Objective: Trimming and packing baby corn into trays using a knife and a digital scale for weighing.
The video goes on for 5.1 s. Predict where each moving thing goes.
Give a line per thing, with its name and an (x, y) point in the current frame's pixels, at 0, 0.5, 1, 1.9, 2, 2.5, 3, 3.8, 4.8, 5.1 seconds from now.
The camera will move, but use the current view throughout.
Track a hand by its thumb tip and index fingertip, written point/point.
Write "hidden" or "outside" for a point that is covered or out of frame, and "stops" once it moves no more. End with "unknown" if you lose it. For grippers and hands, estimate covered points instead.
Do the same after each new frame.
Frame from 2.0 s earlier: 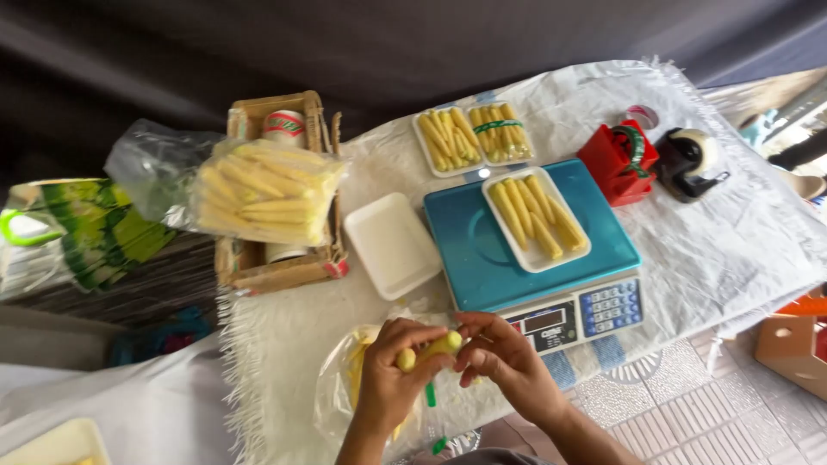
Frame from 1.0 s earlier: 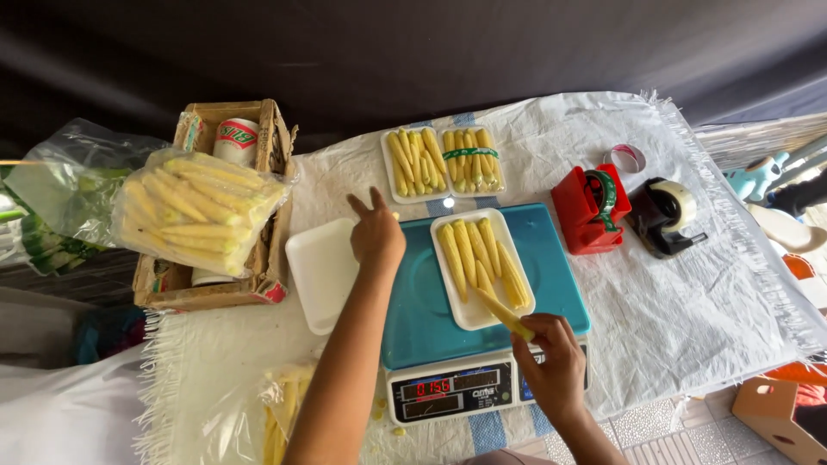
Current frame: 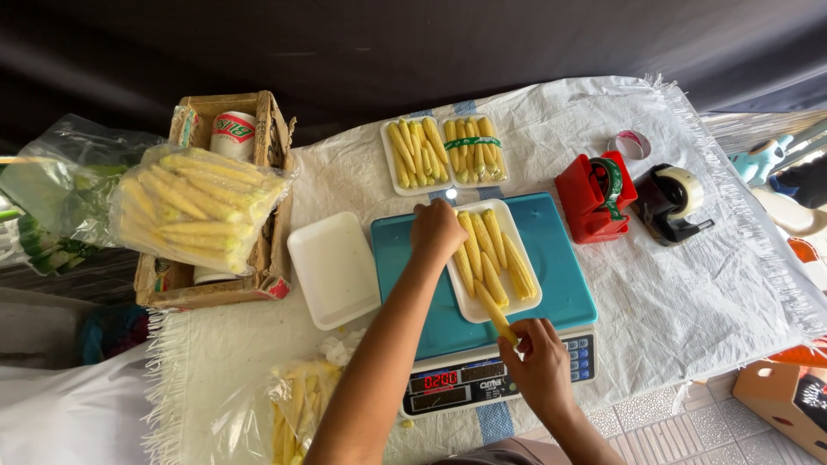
baby corn cob: (495, 314) (488, 304) (487, 297) (492, 279) stops
baby corn cob: hidden hidden (441, 215) (437, 208) (440, 206) (416, 246) (375, 312) (299, 406) (293, 407) (299, 398)
green-handled knife: (364, 421) (364, 421) (364, 421) (364, 421) (364, 421) (364, 421) (364, 421) (384, 411) (322, 436) (324, 425)
left hand: (461, 233)/(444, 215) (466, 245)/(446, 223) (467, 230)/(433, 214) (466, 223)/(429, 207) (469, 222)/(432, 203) (464, 207)/(435, 204) (369, 304)/(391, 280) (302, 427)/(309, 379) (306, 420)/(307, 389) (312, 411)/(309, 382)
right hand: (505, 340)/(512, 340) (503, 330)/(509, 333) (501, 315)/(503, 315) (481, 310)/(483, 307) (483, 313)/(485, 304) (490, 308)/(502, 296) (376, 424)/(378, 400) (376, 433)/(371, 366) (319, 455)/(311, 389) (322, 438)/(311, 387)

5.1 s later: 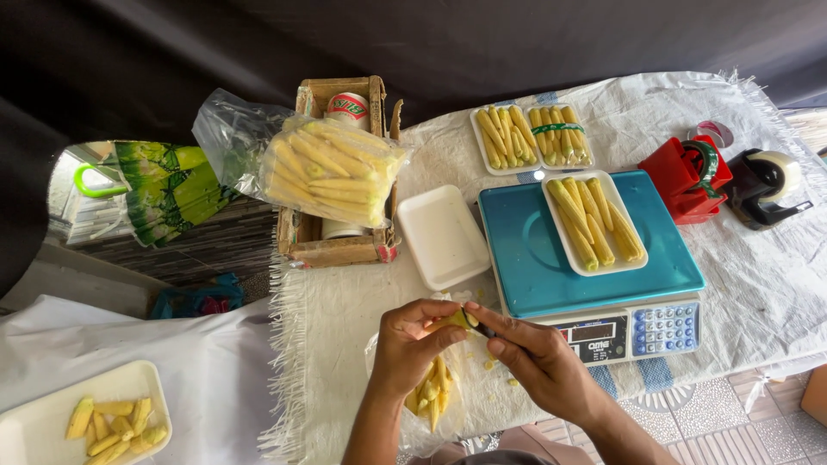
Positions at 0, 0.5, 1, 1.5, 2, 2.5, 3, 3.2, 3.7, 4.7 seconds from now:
baby corn cob: (451, 320) (436, 314) (455, 323) (463, 335) (426, 321) (467, 316) (556, 292) (617, 237) (595, 232) (606, 238)
green-handled knife: (491, 335) (476, 336) (473, 371) stops
left hand: (465, 331)/(458, 308) (423, 304)/(442, 292) (446, 316)/(445, 321) (450, 334)/(450, 333) (436, 331)/(435, 309) (444, 329)/(442, 319) (470, 298)/(469, 291) (472, 283)/(474, 310) (472, 287)/(484, 311) (363, 340)/(368, 342)
right hand: (490, 346)/(471, 304) (473, 345)/(482, 310) (469, 327)/(467, 280) (477, 322)/(465, 315) (480, 309)/(462, 301) (479, 322)/(477, 310) (578, 300)/(571, 294) (622, 252)/(626, 253) (603, 250)/(609, 245) (563, 286)/(539, 304)

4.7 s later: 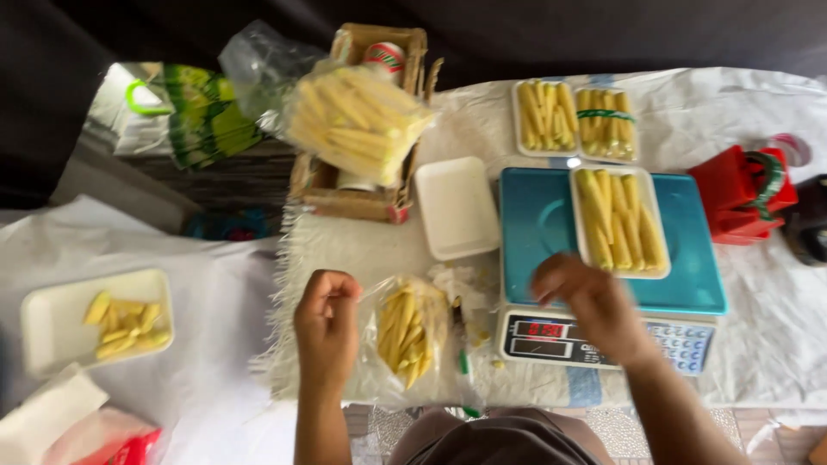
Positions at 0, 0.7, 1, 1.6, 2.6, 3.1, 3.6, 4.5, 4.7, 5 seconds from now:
large baby corn cob: hidden hidden hidden (367, 320) (361, 312) (360, 318) (419, 296) (454, 283) (461, 278) (472, 312)
slender baby corn cob: hidden hidden hidden hidden (400, 295) (409, 305) (458, 306) (492, 295) (504, 306) (539, 323)
left hand: (352, 294)/(356, 297) (375, 329)/(364, 316) (370, 350)/(373, 357) (355, 328)/(345, 297) (389, 320)/(380, 316) (397, 331)/(398, 320) (409, 317)/(427, 287) (430, 326)/(416, 275) (426, 298)/(428, 281) (427, 301)/(436, 296)
right hand: (565, 282)/(537, 295) (407, 377)/(399, 352) (417, 359)/(378, 348) (387, 336)/(378, 319) (403, 320)/(407, 268) (455, 299)/(464, 244) (436, 306)/(432, 289) (484, 269)/(473, 258) (498, 282)/(498, 283) (519, 310)/(507, 303)

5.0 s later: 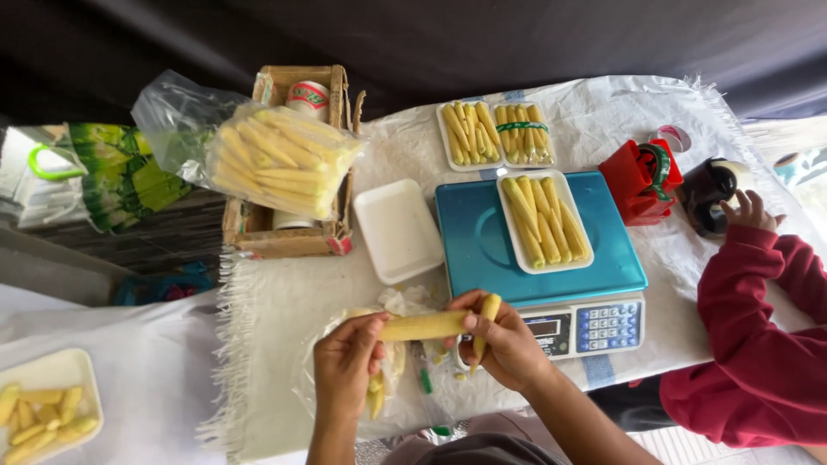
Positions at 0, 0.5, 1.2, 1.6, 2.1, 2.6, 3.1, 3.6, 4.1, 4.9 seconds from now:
large baby corn cob: (421, 327) (520, 349) (635, 266) (623, 252) (585, 258) (537, 289) (553, 292) (539, 297) (400, 226) (395, 241)
slender baby corn cob: (485, 325) (536, 353) (629, 291) (619, 273) (592, 288) (565, 320) (565, 287) (566, 289) (512, 321) (382, 409)
left hand: (376, 325)/(386, 318) (461, 302)/(471, 300) (538, 260)/(522, 266) (529, 268)/(523, 269) (334, 297)/(321, 281) (527, 290)/(505, 280) (571, 313)/(556, 310) (558, 316)/(545, 311) (405, 241)/(388, 234) (392, 413)/(394, 391)
right hand: (464, 317)/(453, 313) (524, 364)/(496, 351) (620, 280)/(612, 268) (611, 266)/(599, 253) (577, 284)/(568, 266) (550, 311)/(524, 300) (565, 293)/(554, 271) (569, 295)/(560, 274) (511, 315)/(508, 302) (427, 389)/(420, 334)

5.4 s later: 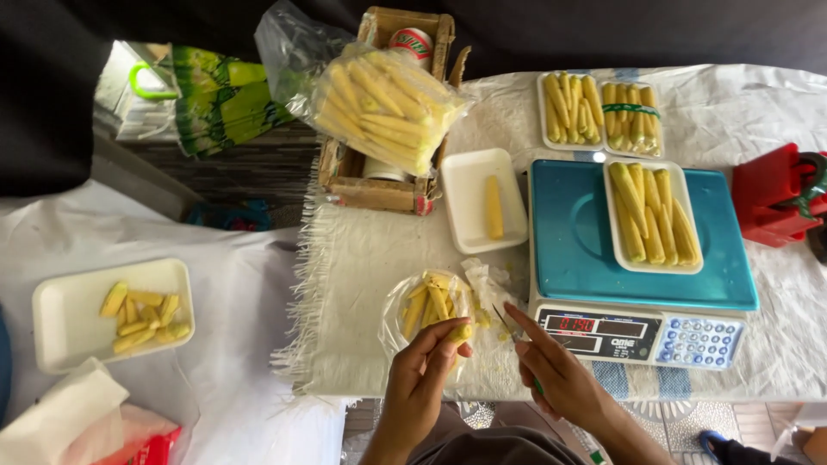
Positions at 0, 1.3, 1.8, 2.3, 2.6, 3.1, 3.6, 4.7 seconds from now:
slender baby corn cob: (454, 340) (456, 346) (445, 350) (447, 350) (449, 359) (451, 376) (449, 374) (472, 357)
green-handled knife: (519, 346) (512, 319) (487, 320) (488, 310) stops
left hand: (451, 344)/(469, 321) (458, 355)/(473, 322) (468, 353)/(454, 328) (454, 363)/(453, 351) (446, 372)/(449, 353) (432, 360)/(458, 360) (438, 349)/(463, 354) (458, 358)/(472, 348)
right hand: (522, 346)/(506, 305) (513, 323)/(506, 286) (490, 331)/(487, 305) (480, 348)/(472, 339) (481, 348)/(481, 343) (489, 343)/(496, 336) (467, 374)/(466, 347) (494, 363)/(498, 347)

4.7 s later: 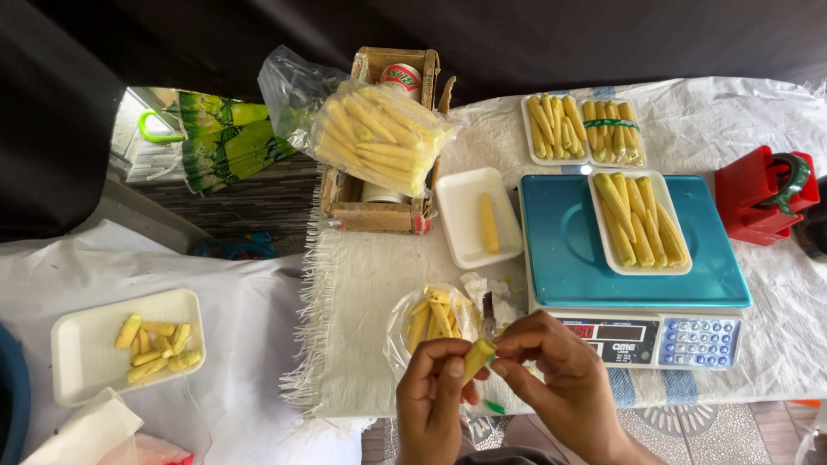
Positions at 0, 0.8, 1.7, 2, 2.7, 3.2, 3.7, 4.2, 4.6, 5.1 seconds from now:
slender baby corn cob: (473, 362) (474, 348) (450, 336) (451, 316) (556, 311) (689, 220) (654, 206) stops
left hand: (459, 362)/(473, 353) (462, 360)/(465, 347) (455, 347)/(454, 323) (451, 331)/(450, 315) (551, 331)/(534, 315) (616, 351)/(613, 347) (526, 366)/(557, 388) (522, 352)/(554, 375) (421, 394)/(432, 419) (412, 386)/(400, 405)
right hand: (494, 366)/(496, 350) (492, 346)/(493, 344) (494, 359)/(478, 331) (503, 344)/(491, 338) (596, 322)/(586, 305) (689, 219)/(693, 227) (648, 199)/(656, 204) (773, 143)/(784, 162) (816, 143)/outside (508, 300)/(512, 309)

